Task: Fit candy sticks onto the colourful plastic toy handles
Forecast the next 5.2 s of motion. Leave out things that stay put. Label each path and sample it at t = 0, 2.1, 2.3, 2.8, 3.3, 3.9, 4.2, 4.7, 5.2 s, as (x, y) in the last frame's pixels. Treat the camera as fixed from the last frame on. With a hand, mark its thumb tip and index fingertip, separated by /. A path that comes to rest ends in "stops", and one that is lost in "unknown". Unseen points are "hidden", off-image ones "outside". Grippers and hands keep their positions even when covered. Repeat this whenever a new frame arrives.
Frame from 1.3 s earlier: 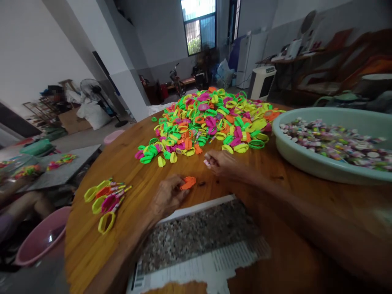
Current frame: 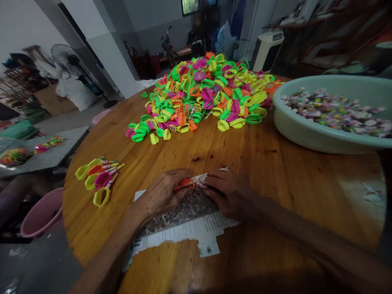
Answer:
orange plastic toy handle: (184, 185) hidden (114, 184) stops
wrapped candy stick: (201, 185) hidden hidden (125, 170) stops
green plastic toy handle: hidden hidden hidden (201, 130) (194, 156) (190, 160) (184, 172) (188, 184) (188, 184)
wrapped candy stick: hidden hidden hidden hidden hidden hidden (208, 176) (203, 184) (200, 184)
orange plastic toy handle: hidden (190, 126) (190, 126) (191, 132) (190, 136) stops
right hand: (206, 189)/(206, 193) (200, 135)/(201, 138) (199, 122)/(199, 122) (204, 132)/(205, 133) (201, 156)/(205, 158) (205, 165)/(202, 165) (215, 180)/(215, 183) (208, 189)/(208, 192) (205, 191)/(205, 194)

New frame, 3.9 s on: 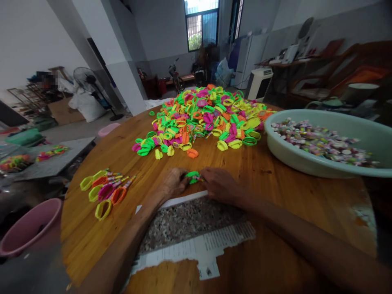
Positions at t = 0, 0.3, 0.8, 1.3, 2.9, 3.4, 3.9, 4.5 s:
green plastic toy handle: (192, 176) (187, 188) (190, 199) (190, 200) (189, 201) (186, 200) (177, 199) (124, 200)
wrapped candy stick: hidden (210, 193) (204, 201) (202, 200) (205, 211) (199, 214) (196, 208) (134, 187)
left hand: (192, 178)/(190, 183) (183, 192)/(187, 191) (189, 208)/(194, 205) (189, 209)/(195, 205) (184, 211)/(188, 215) (187, 217)/(189, 220) (176, 205)/(181, 204) (132, 195)/(134, 188)
right hand: (206, 182)/(204, 181) (216, 197)/(216, 200) (209, 206)/(209, 209) (206, 208)/(206, 211) (197, 207)/(206, 204) unknown

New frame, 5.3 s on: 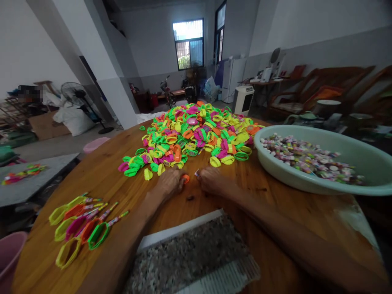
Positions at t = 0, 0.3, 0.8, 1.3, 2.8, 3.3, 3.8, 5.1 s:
orange plastic toy handle: (185, 179) (181, 198) (189, 229) (188, 231) hidden hidden hidden (100, 273)
wrapped candy stick: (198, 175) (196, 191) (199, 226) (198, 228) (206, 238) (116, 228) hidden (121, 245)
left hand: (183, 178)/(183, 179) (183, 199)/(180, 200) (186, 238)/(192, 238) (189, 239)/(194, 237) (182, 237)/(190, 236) (106, 237)/(114, 224) (175, 175)/(176, 166) (183, 239)/(186, 236)
right hand: (201, 179)/(201, 179) (198, 191)/(200, 196) (203, 236)/(206, 241) (208, 244)/(204, 243) (192, 235)/(203, 227) (198, 156)/(199, 154) (199, 169)/(198, 166) (200, 232)/(203, 236)

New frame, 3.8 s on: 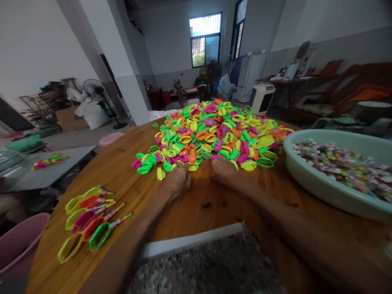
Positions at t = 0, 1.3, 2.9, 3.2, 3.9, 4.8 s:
yellow plastic toy handle: hidden (203, 239) hidden (122, 236) (107, 253) (107, 253)
wrapped candy stick: hidden (215, 233) hidden hidden (125, 227) (125, 227)
orange plastic toy handle: hidden (205, 168) (205, 168) (198, 170) (189, 225) (189, 240)
left hand: (189, 176)/(190, 167) (200, 254)/(203, 250) unknown
right hand: (214, 172)/(213, 168) (220, 248)/(223, 252) (212, 166)/(212, 165) (203, 172)/(201, 171) (211, 175)/(208, 175) (217, 194)/(219, 200)

